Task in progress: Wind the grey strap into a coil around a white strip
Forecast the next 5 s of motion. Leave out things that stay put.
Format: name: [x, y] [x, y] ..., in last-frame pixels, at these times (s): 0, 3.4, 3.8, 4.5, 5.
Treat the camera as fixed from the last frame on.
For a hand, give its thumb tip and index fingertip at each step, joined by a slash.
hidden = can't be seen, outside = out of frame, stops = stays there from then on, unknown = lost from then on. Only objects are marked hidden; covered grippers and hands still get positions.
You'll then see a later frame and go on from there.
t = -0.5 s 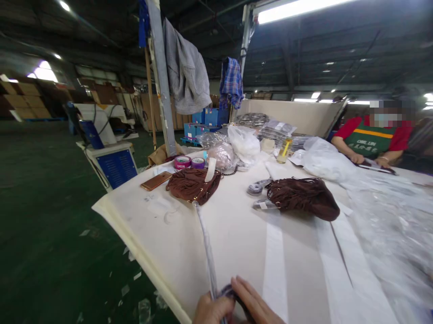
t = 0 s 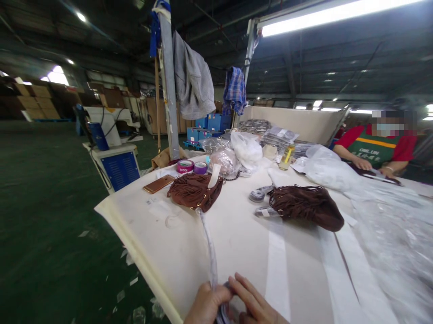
grey wrapped bag strap: [221, 295] hidden hidden [237, 248] [238, 251]
small white paper strip: hidden hidden [267, 285] [236, 268] [238, 269]

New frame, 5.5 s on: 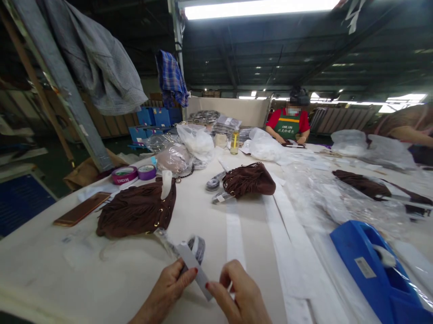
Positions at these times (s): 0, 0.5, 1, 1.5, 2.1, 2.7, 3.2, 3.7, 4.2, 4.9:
grey wrapped bag strap: [195, 251] [195, 252] [194, 255] [197, 256] [201, 255] [197, 249] [179, 239] [180, 240] [199, 245] [199, 247]
small white paper strip: [196, 270] [193, 266] [212, 264] [218, 296] [221, 284] [222, 280] [212, 272] [202, 268] [227, 279] [214, 272]
left hand: [198, 267]/[201, 267] [198, 276]/[199, 276] [199, 269]/[192, 275] [200, 271]/[197, 270] [193, 284]/[198, 261] [195, 267]/[197, 260] [171, 248]/[174, 248] [171, 258]/[178, 254] [191, 255]/[195, 257] [194, 258]/[197, 265]
right hand: [211, 287]/[214, 278] [200, 284]/[205, 296] [219, 274]/[213, 272] [211, 265]/[202, 269] [208, 262]/[204, 258] [211, 300]/[214, 254] [195, 252]/[197, 230] [181, 244]/[182, 243] [220, 282]/[211, 277] [213, 290]/[206, 271]

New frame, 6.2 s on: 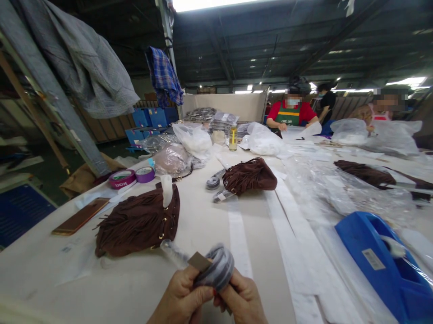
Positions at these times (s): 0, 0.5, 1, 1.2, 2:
grey wrapped bag strap: [217, 268] [214, 264] [213, 267] [217, 263] [218, 259]
small white paper strip: [202, 265] [217, 285] [221, 285] [222, 279] [225, 273]
left hand: [218, 290]/[222, 271] [209, 296]/[221, 271] [213, 292]/[224, 270] [219, 294]/[225, 269] [223, 278]/[224, 265]
right hand: [216, 280]/[208, 283] [233, 295]/[216, 292] [226, 288]/[222, 300] [227, 285]/[226, 300] [232, 280]/[227, 288]

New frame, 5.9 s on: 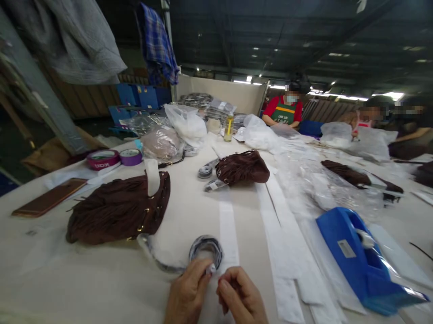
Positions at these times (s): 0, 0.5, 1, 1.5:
left hand: [208, 273]/[212, 264] [203, 271]/[207, 258] [204, 277]/[208, 257] [204, 272]/[211, 275]

